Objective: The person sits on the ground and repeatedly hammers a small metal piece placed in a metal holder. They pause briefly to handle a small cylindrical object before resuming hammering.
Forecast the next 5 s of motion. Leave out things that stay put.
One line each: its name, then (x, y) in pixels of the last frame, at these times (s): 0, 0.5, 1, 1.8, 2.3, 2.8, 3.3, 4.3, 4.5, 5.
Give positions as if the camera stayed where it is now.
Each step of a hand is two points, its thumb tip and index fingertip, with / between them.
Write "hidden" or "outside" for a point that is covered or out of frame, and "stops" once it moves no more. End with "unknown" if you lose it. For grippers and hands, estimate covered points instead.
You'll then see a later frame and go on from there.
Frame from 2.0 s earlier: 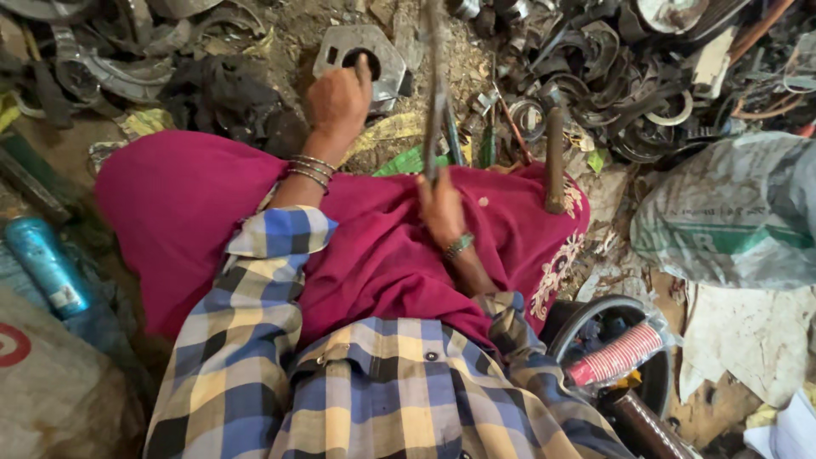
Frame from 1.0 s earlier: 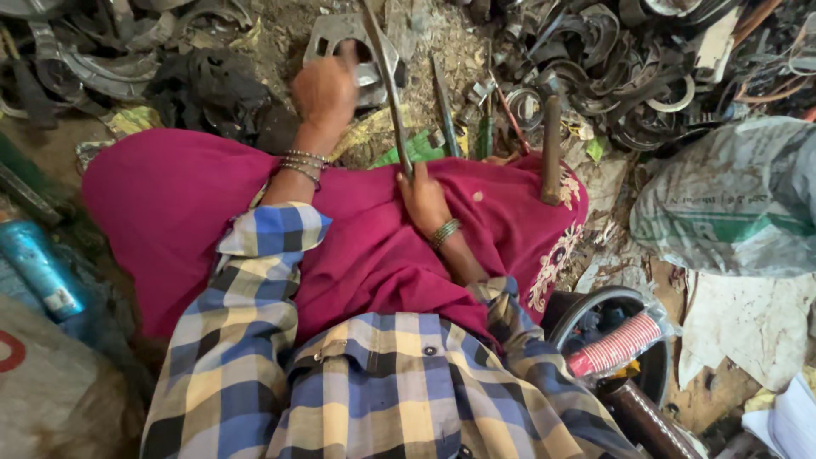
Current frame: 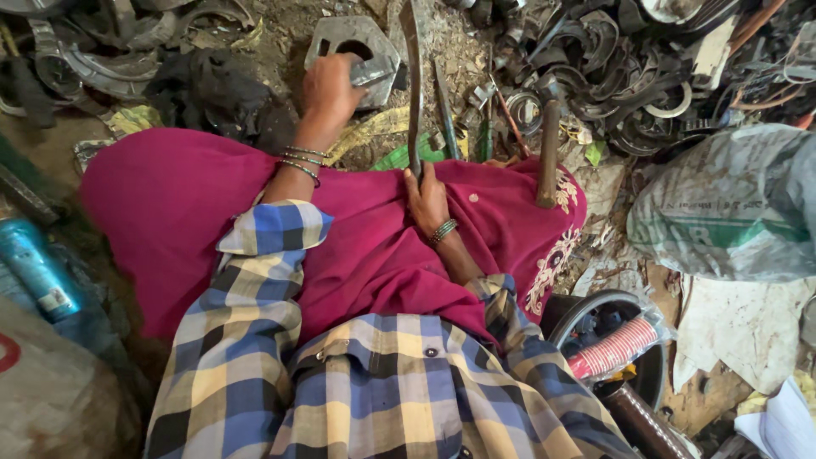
long curved metal blade: (416, 87) (577, 80) (525, 71) (415, 83) (407, 79) (400, 85) (400, 84) (372, 89) (372, 86) (524, 101)
small shiny metal piece: (370, 73) (380, 79) (377, 78) (372, 77) (378, 83) (375, 93) (370, 85) (346, 86) (350, 82) (370, 83)
left hand: (367, 93)/(362, 63) (363, 92)/(367, 74) (358, 85)/(362, 73) (375, 99)/(351, 69) (367, 34)/(351, 75) (367, 48)/(350, 79) (352, 39)/(340, 73) (337, 36)/(316, 71) (347, 36)/(326, 68) (350, 39)/(337, 70)
right hand: (408, 166)/(417, 163) (448, 151)/(453, 141) (443, 143)/(452, 135) (408, 154)/(414, 153) (405, 153)/(414, 148) (406, 164)/(420, 162) (412, 159)/(425, 153) (383, 173)/(398, 170) (385, 174)/(398, 170) (426, 165)/(435, 161)

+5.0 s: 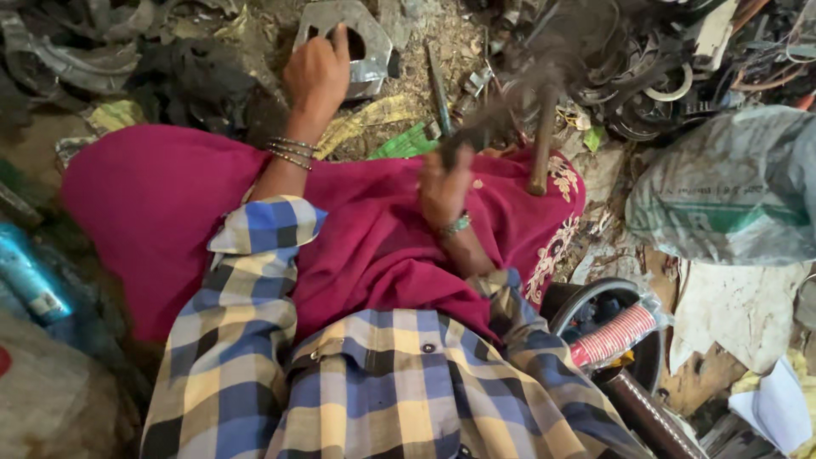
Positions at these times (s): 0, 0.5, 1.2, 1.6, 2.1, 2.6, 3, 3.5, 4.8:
long curved metal blade: (523, 87) (574, 95) (411, 78) (428, 90) (482, 87) (574, 95) (497, 72) (521, 79) (422, 61)
left hand: (342, 24)/(330, 57) (339, 25)/(327, 61) (329, 17)/(321, 57) (336, 19)/(325, 58) (339, 21)/(326, 58) (337, 23)/(326, 60) (343, 24)/(331, 62) (343, 23)/(331, 61) (356, 19)/(328, 38)
right hand: (423, 155)/(432, 150) (455, 149)/(437, 158) (402, 152)/(415, 149) (406, 154)/(416, 146) (420, 156)/(434, 145) (435, 159)/(441, 155) (428, 166)/(439, 159) (442, 159)/(449, 154) (426, 126)/(449, 107)

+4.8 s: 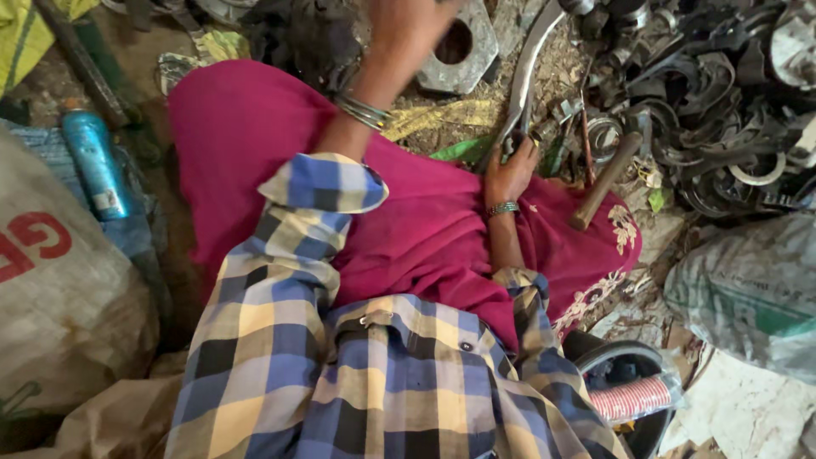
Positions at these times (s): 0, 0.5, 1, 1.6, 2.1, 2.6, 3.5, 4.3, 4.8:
curved metal scrap segment: hidden hidden hidden hidden hidden hidden (503, 120) (473, 51) (463, 74)
right hand: (497, 140)/(526, 129) (495, 144)/(512, 131) (480, 139)/(498, 124) (630, 124)/(665, 115) unknown

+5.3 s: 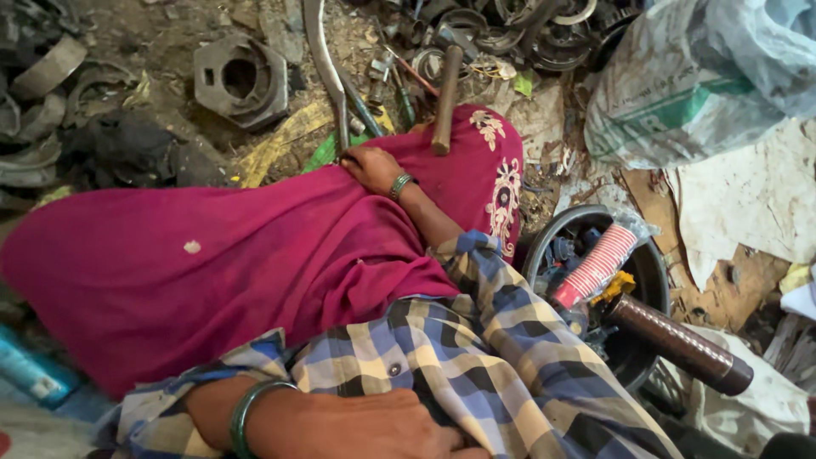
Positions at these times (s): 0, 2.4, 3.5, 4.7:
long curved metal blade: (330, 77) hidden (331, 103) (331, 103)
small silver cylindrical tin: hidden hidden (444, 401) (437, 328)
left hand: outside/(468, 448) outside (477, 425)/(459, 370) (436, 328)/(444, 328)

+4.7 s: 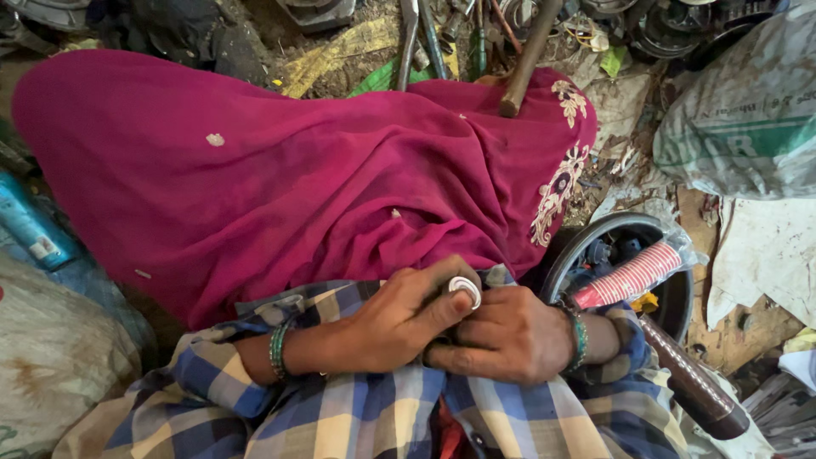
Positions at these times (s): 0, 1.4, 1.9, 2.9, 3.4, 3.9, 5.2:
small silver cylindrical tin: (462, 296) (444, 272) (455, 268) (418, 314) (420, 303) (401, 313) (385, 279)
left hand: (465, 296)/(467, 298) (458, 287)/(448, 254) (464, 271)/(463, 278) (425, 332)/(434, 305) (425, 321)/(436, 293) (408, 331)/(419, 309) (395, 289)/(399, 261)
right hand: (467, 361)/(435, 350) (453, 334)/(442, 314) (461, 340)/(451, 322) unknown

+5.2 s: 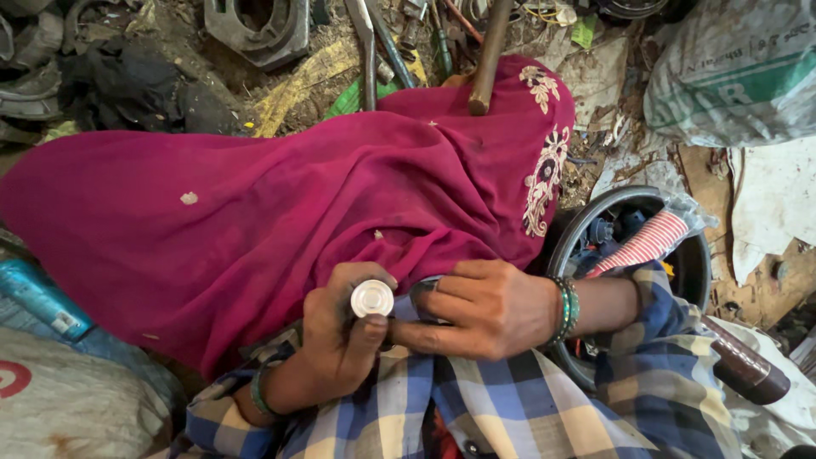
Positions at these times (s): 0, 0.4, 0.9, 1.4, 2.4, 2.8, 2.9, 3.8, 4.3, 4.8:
small silver cylindrical tin: (372, 302) (376, 295) (384, 307) (391, 325) (409, 309) (407, 313) (406, 314) (409, 321) (432, 305) hidden
left hand: (382, 312)/(385, 281) (387, 304)/(387, 276) (388, 317)/(400, 289) (396, 331)/(407, 316) (406, 316)/(416, 299) (376, 286)/(409, 247) (379, 288)/(409, 239) (367, 269)/(432, 240) (449, 348)/(454, 262) outside/(454, 436)
right hand: (434, 341)/(401, 328) (432, 354)/(405, 324) outside outside (427, 338)/(405, 284) (424, 344)/(404, 276) (421, 345)/(402, 281) (402, 333)/(390, 318) (449, 199)/(449, 156) (393, 76)/(396, 50)

